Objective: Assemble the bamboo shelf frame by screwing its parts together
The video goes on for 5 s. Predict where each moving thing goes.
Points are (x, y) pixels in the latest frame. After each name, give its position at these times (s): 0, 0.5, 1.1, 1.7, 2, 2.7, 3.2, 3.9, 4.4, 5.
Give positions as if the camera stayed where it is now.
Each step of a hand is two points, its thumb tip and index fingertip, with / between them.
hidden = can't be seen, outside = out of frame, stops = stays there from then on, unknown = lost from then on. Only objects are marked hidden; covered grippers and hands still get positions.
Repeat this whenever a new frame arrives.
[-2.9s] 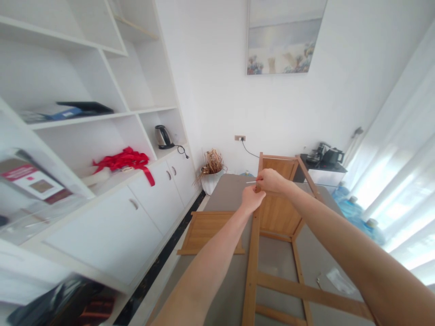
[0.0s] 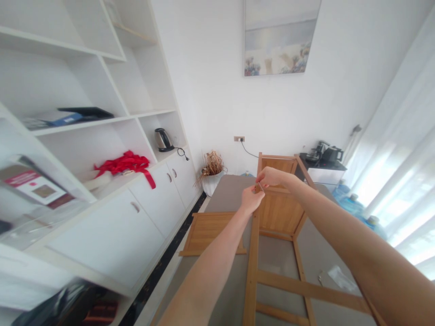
small metal hex key: (260, 187) (251, 178) (259, 181) (258, 186) (258, 187) (251, 175) (258, 183) (251, 184) (258, 183) (259, 176)
right hand: (265, 185)/(257, 184) (256, 181)/(258, 180) (261, 178)/(259, 178) (260, 183)/(259, 186) (258, 182)/(258, 188) (259, 181)/(255, 180) stops

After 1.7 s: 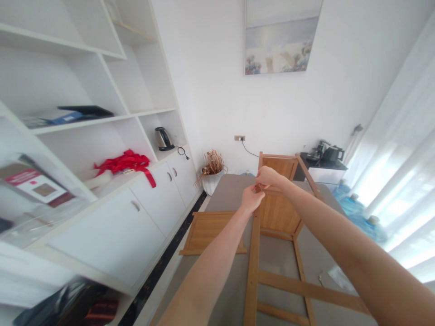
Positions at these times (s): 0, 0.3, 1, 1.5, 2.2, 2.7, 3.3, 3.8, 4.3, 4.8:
small metal hex key: (259, 186) (258, 186) (252, 175) (259, 182) (252, 184) (258, 183) (259, 176) (259, 186) (254, 177) (258, 181)

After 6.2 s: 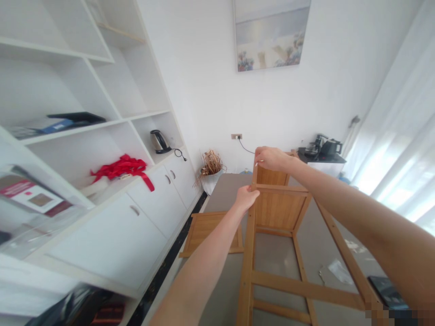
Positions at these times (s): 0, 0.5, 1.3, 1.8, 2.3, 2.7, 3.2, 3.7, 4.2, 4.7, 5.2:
small metal hex key: (256, 165) (311, 178) (320, 183) (320, 182) (316, 184) (319, 182) (317, 182) (310, 183) (323, 179) (319, 189) (317, 183)
bamboo shelf frame: (281, 239) (284, 239) (293, 241) stops
left hand: (258, 194)/(259, 191) (304, 189)/(301, 190) (314, 191)/(312, 192) (313, 191)/(311, 192) (312, 191)/(310, 193) (312, 191)/(310, 192) (312, 192)/(309, 194) (309, 192)/(298, 194) stops
right hand: (262, 163)/(258, 167) (316, 179)/(313, 180) (323, 183)/(322, 186) (323, 182)/(325, 186) (321, 184)/(322, 187) (323, 183)/(320, 186) (327, 183)/(318, 186) (314, 182)/(316, 181) (324, 177)/(326, 181) (323, 185)/(315, 186) (319, 185)/(318, 187)

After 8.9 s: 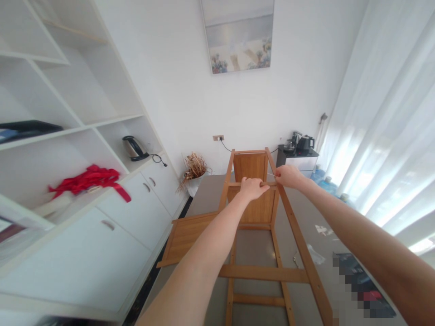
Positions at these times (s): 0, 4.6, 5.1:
small metal hex key: (276, 178) (279, 295) hidden
bamboo shelf panel: (194, 237) (179, 250) (253, 252)
left hand: (269, 186)/(261, 190) (149, 243)/(151, 251) unknown
right hand: (279, 178)/(278, 179) (242, 266)/(241, 263) (295, 283)/(288, 267)

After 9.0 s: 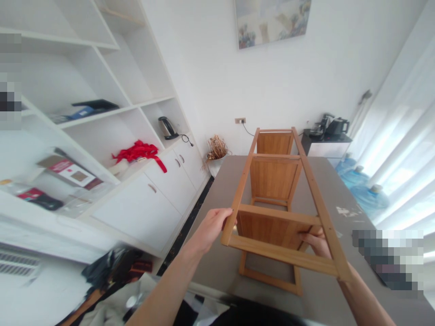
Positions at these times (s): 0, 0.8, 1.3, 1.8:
left hand: (232, 210)/(237, 225) (231, 213)/(235, 225) (231, 212)/(241, 217) (230, 210)/(240, 215)
right hand: (300, 236)/(296, 231) (305, 245)/(299, 241) (306, 252)/(301, 244) unknown

